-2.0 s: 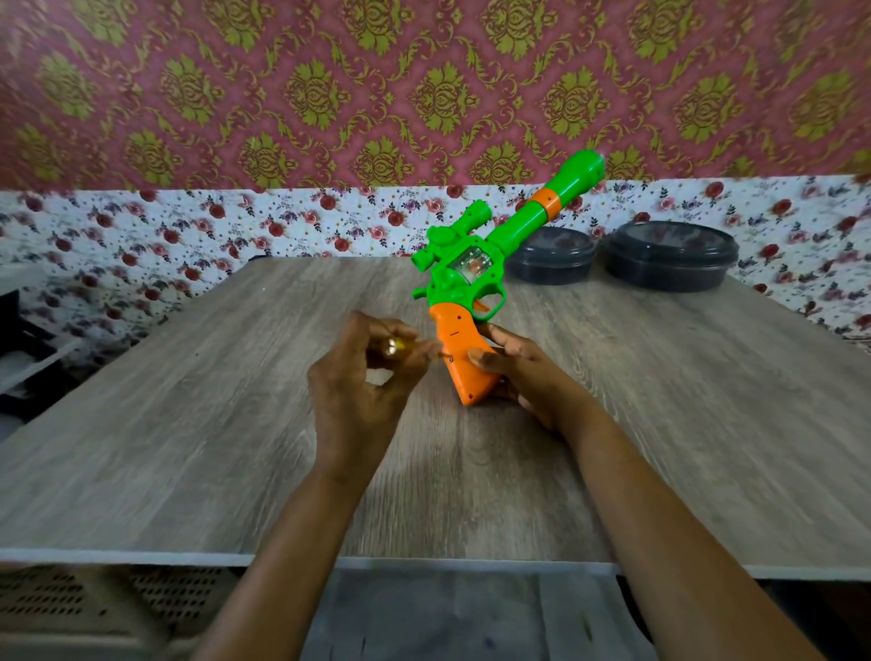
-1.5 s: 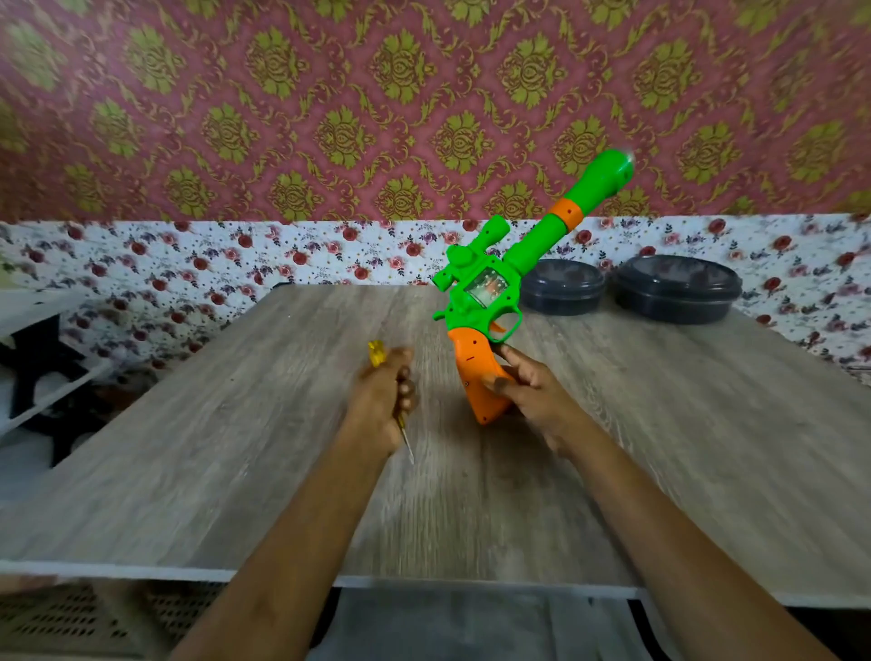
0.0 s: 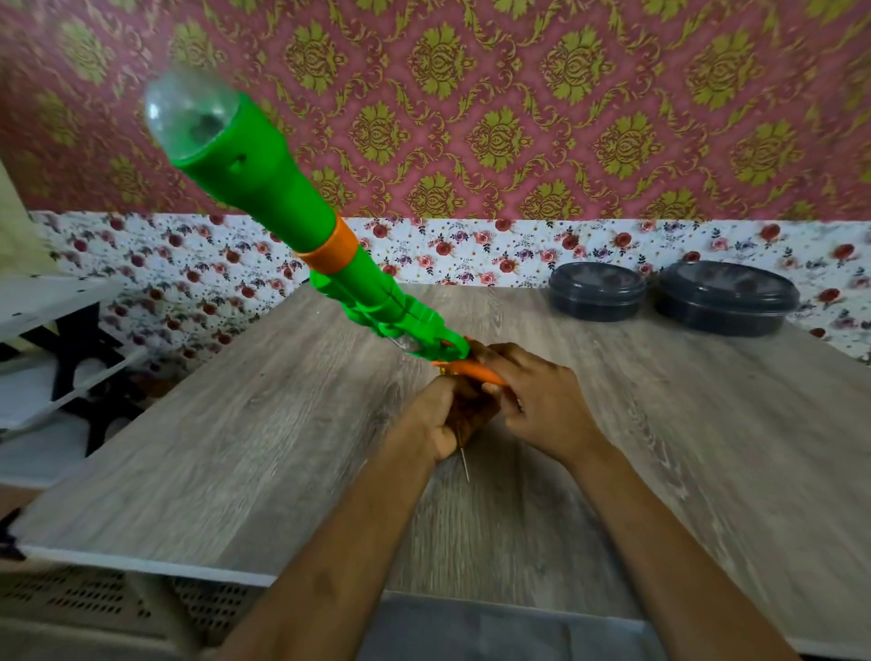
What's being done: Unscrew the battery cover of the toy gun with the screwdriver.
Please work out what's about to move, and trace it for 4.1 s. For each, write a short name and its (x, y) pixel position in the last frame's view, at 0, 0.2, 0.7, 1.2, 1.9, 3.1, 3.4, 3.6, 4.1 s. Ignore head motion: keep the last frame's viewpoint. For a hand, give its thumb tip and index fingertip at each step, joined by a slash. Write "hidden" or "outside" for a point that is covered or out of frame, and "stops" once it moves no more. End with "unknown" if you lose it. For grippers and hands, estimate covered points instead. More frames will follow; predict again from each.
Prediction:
green and orange toy gun: (388, 311) (407, 299) (539, 246) (565, 298) (552, 302) stops
yellow screwdriver: (459, 439) (459, 438) (446, 388) (443, 363) (488, 386) (503, 387) (497, 385) (495, 384) (487, 395)
orange battery cover: hidden hidden (524, 360) (527, 391) (520, 396) stops
left hand: (477, 397)/(492, 377) (478, 397)/(493, 378) (454, 347)/(473, 356) (453, 351)/(404, 313) (488, 370)/(474, 335) (488, 376)/(490, 322) (500, 378)/(486, 347) (502, 374)/(489, 341) (506, 379)/(475, 373)
right hand: (485, 384)/(468, 339) (488, 381)/(477, 343) (533, 362)/(536, 325) (531, 386)/(522, 367) (527, 390)/(514, 370) stops

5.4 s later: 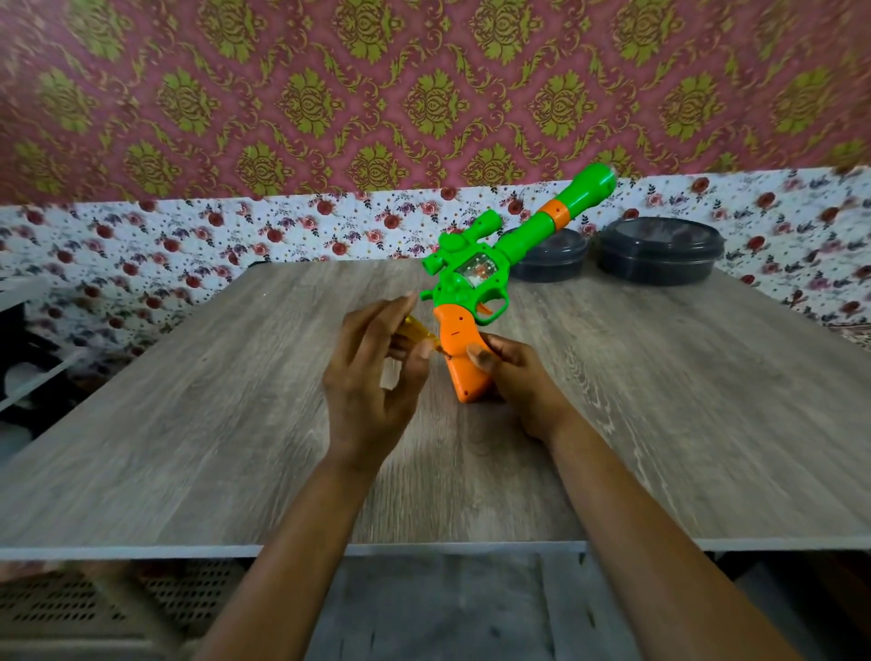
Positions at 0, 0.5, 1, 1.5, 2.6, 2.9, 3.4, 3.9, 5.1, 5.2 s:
green and orange toy gun: (489, 266) (488, 268) (490, 267) (490, 267) (488, 267) (477, 244) (324, 277) (384, 235) (485, 256) (486, 256)
yellow screwdriver: (421, 333) (413, 345) (414, 342) (414, 343) (369, 334) (369, 374) (412, 387) (411, 354) (386, 286) (367, 258)
left hand: (417, 327)/(408, 294) (425, 330)/(393, 327) (393, 340)/(407, 288) (425, 330)/(397, 329) (346, 300)/(340, 302) (373, 328)/(374, 338) (423, 353)/(436, 333) (438, 354)/(444, 352) (382, 290)/(373, 298) (374, 264)/(356, 257)
right hand: (469, 344)/(456, 330) (468, 346)/(455, 332) (468, 344)/(455, 333) (467, 344)/(454, 332) (468, 345)/(458, 333) (459, 343)/(454, 315) (435, 357)/(421, 314) (452, 323)/(450, 277) (463, 332)/(463, 321) (463, 330)/(463, 319)

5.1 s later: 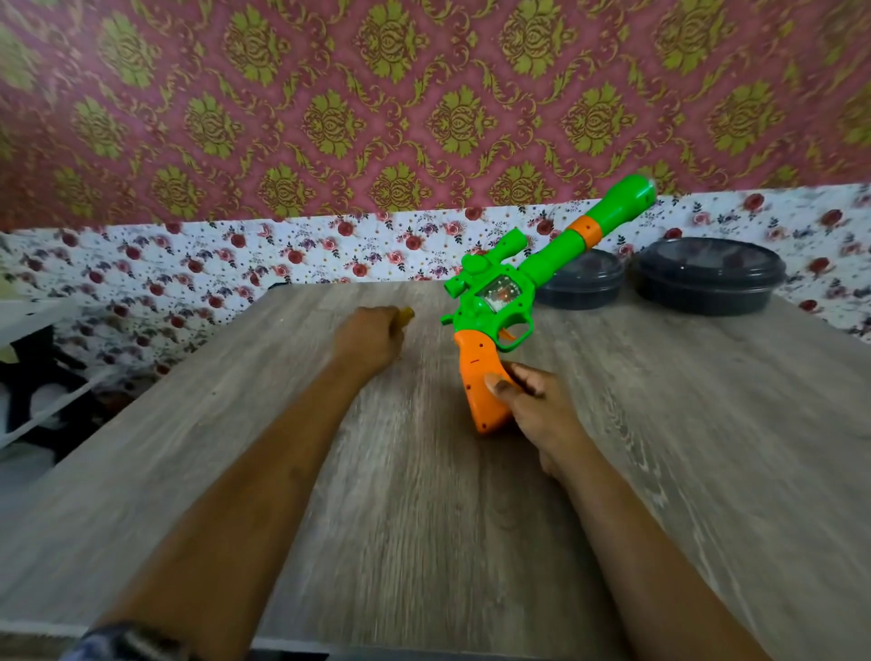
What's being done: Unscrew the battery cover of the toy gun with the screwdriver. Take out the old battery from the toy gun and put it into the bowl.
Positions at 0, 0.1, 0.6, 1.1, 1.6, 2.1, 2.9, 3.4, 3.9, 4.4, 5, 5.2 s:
green and orange toy gun: (513, 288) (514, 288) (509, 289) (504, 287) (535, 266) (527, 275) (519, 278) (506, 268) (540, 284) (557, 286) (553, 290) (551, 291)
yellow screwdriver: (404, 316) (384, 288) (343, 341) (359, 373) (356, 399) (333, 398) (338, 382) (342, 371) stops
orange battery cover: (483, 383) (483, 380) (483, 387) (479, 386) (492, 378) (486, 377) (481, 378) (472, 380) (472, 401) (474, 400) (426, 373) (413, 380)
left hand: (400, 321)/(390, 328) (392, 294)/(373, 286) (341, 367)/(351, 341) (362, 370)/(360, 341) (444, 395)/(445, 393) (436, 370)/(402, 394) (362, 365)/(364, 346) (469, 371)/(463, 350) (468, 386)/(469, 356) (473, 387)/(477, 362) (407, 372)/(424, 361) (406, 391)/(420, 377)
right hand: (487, 372)/(487, 357) (488, 370)/(487, 355) (487, 376)/(485, 360) (485, 375)/(483, 359) (495, 375)/(499, 346) (494, 369)/(497, 343) (486, 370)/(486, 347) (477, 375)/(475, 340) (479, 370)/(473, 357) (505, 334)/(497, 334) (506, 347)/(502, 348) (504, 349)/(500, 350)

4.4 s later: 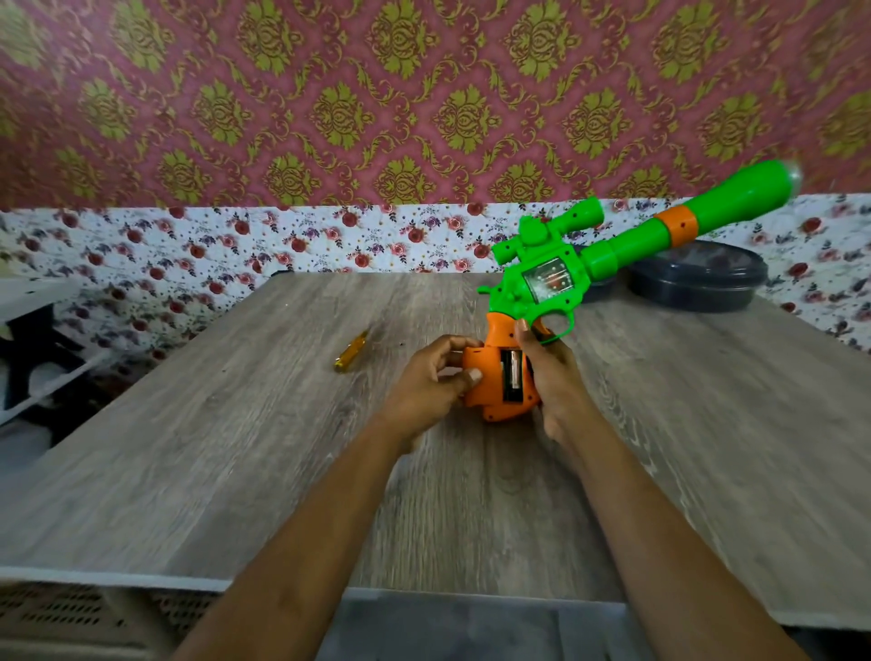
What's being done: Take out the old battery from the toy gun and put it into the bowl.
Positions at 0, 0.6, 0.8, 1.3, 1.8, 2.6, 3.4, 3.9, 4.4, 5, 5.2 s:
yellow screwdriver: (354, 349) (354, 349) (354, 349) (359, 345) (359, 367) (468, 321) (495, 342) (481, 334) (442, 347) (473, 332) (451, 335)
orange battery cover: (482, 376) (438, 353) (424, 361) stops
left hand: (478, 367)/(483, 343) (415, 353)/(431, 343) (413, 373)/(425, 360) (381, 373)/(359, 347) (360, 368)/(334, 361) (470, 320)/(451, 267) (488, 347)/(492, 323) (478, 334)/(476, 324) (417, 333)/(406, 321) (465, 328)/(456, 303) (429, 319)/(417, 305)
right hand: (509, 318)/(501, 319) (510, 331)/(506, 332) (508, 333)/(504, 334) (505, 335)/(501, 338) (508, 336)/(501, 338) (512, 337)/(497, 333) (516, 337)/(501, 334) (518, 339)/(503, 335) (510, 340)/(503, 340) (517, 337)/(508, 335) (510, 340)/(501, 341)

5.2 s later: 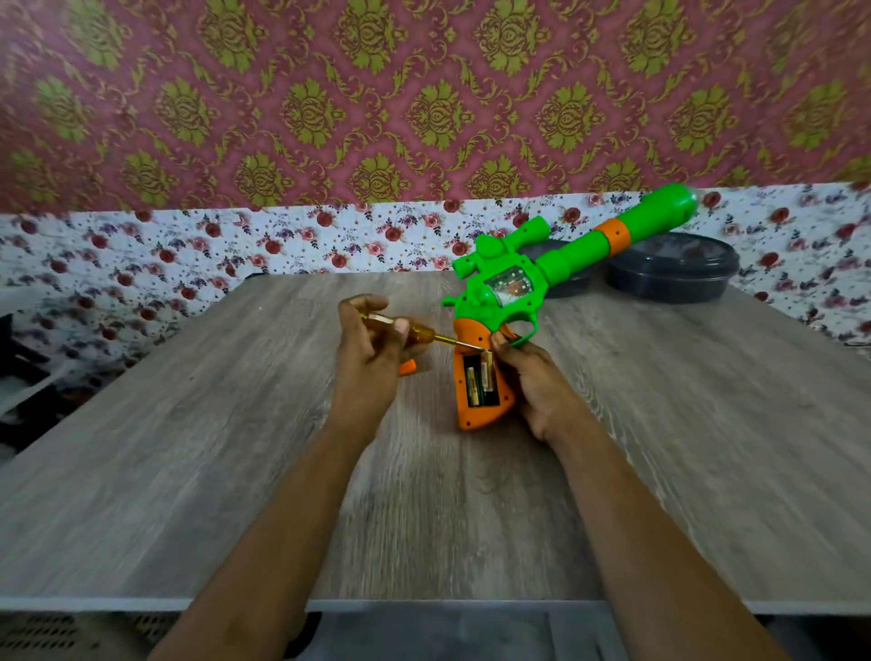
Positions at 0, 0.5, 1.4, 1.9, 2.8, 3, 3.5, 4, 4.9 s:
green and orange toy gun: (521, 282) (521, 284) (515, 282) (513, 285) (515, 287) (519, 289) (540, 302) (533, 299) (543, 301)
yellow screwdriver: (419, 333) (385, 327) (438, 380) (334, 370) (358, 336) (361, 344) (420, 412) (423, 410) (371, 384)
AA battery: (487, 371) (486, 367) (475, 366) (356, 354) hidden hidden (329, 376) stops
AA battery: (472, 384) (471, 384) (467, 385) (465, 386) (465, 386) (466, 389) (476, 407) (474, 405) (474, 396)
left hand: (400, 317)/(387, 303) (364, 322)/(343, 291) (487, 367)/(476, 348) (357, 347)/(340, 346) (348, 309)/(350, 316) (345, 332)/(330, 310) (398, 391)/(394, 342) (405, 385)/(408, 340) (380, 378)/(341, 325)
right hand: (486, 336)/(477, 338) (483, 336)/(474, 337) (479, 338)/(466, 336) (475, 339)/(469, 341) (476, 341)/(467, 339) (480, 343)/(469, 342) (495, 363)/(476, 360) (492, 360)/(474, 356) (495, 358)/(483, 353)

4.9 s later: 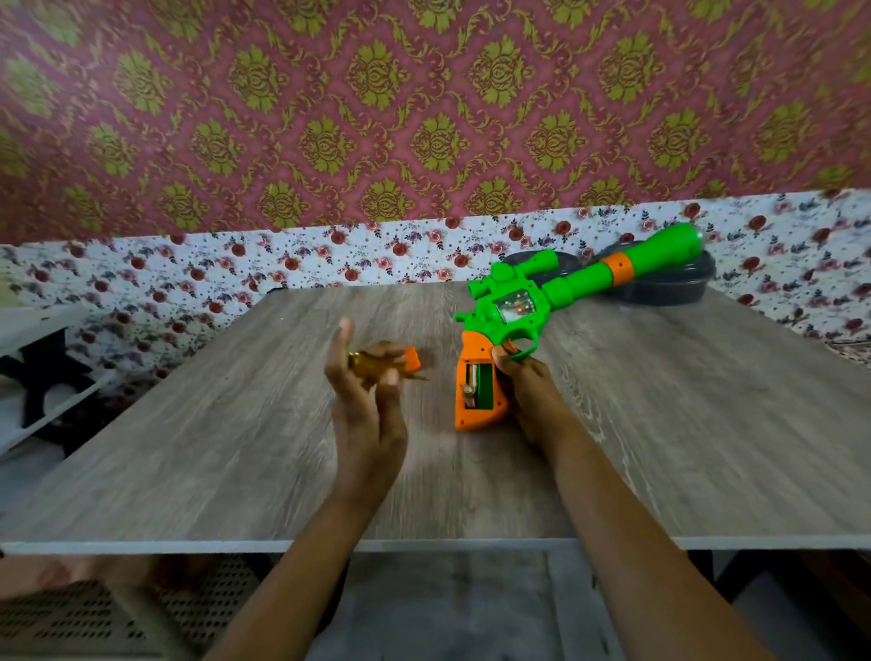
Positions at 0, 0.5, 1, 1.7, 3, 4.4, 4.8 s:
green and orange toy gun: (527, 303) (522, 301) (528, 299) (520, 299) (358, 312) (489, 327) (483, 326)
yellow screwdriver: (381, 367) (447, 390) (406, 364) (382, 372) (409, 442) (353, 319) (283, 345)
AA battery: (470, 386) (467, 387) (441, 371) (401, 378) hidden (391, 379) (391, 379)
AA battery: hidden hidden (472, 387) (469, 389) (425, 397) (401, 386) (401, 386)
left hand: (388, 362)/(357, 320) (493, 401)/(457, 391) (437, 360)/(423, 369) (397, 370)/(378, 374) (422, 406)/(439, 389) (362, 310)/(354, 327) (291, 338)/(288, 323)
right hand: (487, 353)/(477, 349) (484, 353)/(472, 353) (486, 349)/(476, 351) (482, 348)/(477, 351) (419, 359)/(400, 319) (467, 375)/(462, 383) (468, 377)/(463, 385)

